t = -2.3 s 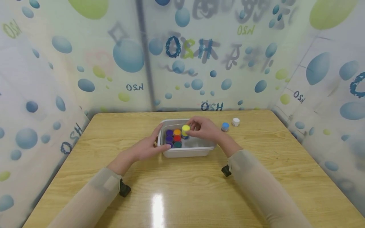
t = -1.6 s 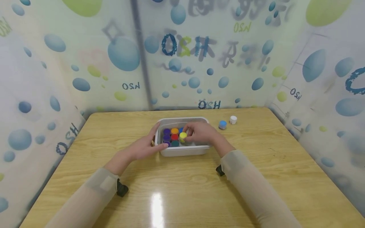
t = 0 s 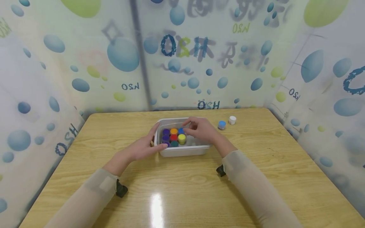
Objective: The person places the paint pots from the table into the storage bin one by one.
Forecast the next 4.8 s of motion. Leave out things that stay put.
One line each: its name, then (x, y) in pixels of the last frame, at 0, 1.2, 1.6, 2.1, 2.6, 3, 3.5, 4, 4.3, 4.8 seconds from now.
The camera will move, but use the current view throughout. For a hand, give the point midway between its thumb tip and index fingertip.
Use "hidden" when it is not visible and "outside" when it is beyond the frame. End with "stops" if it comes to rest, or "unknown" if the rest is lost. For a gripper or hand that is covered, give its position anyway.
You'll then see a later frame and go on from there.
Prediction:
light blue-lidded paint pot: (222, 125) (222, 125) (222, 125) (222, 125) (221, 126) (220, 123) (208, 124) (193, 129) (186, 130) (183, 137)
right hand: (181, 129) (223, 125) (221, 124) (219, 124) (218, 126) (217, 123) (205, 125) (189, 129) (183, 131) (180, 137)

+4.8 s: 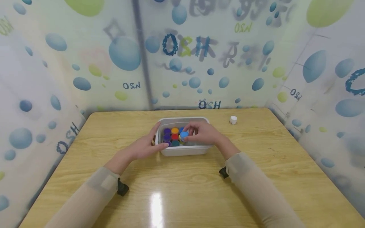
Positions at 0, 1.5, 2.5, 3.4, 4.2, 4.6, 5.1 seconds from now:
right hand: (181, 136) (181, 143) (191, 130) (224, 129) (233, 118) (233, 116) (229, 118)

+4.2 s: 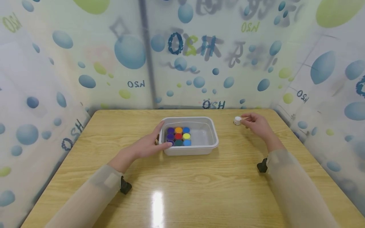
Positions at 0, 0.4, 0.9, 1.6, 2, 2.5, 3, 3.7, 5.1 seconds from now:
white-lidded paint pot: (237, 120) (237, 120) (237, 120) (231, 119) (224, 118) (210, 119) (197, 121) (194, 128) (194, 131)
right hand: (238, 118) (237, 116) (233, 119) (228, 118) (220, 117) (206, 118) (193, 121) (190, 128) (191, 131)

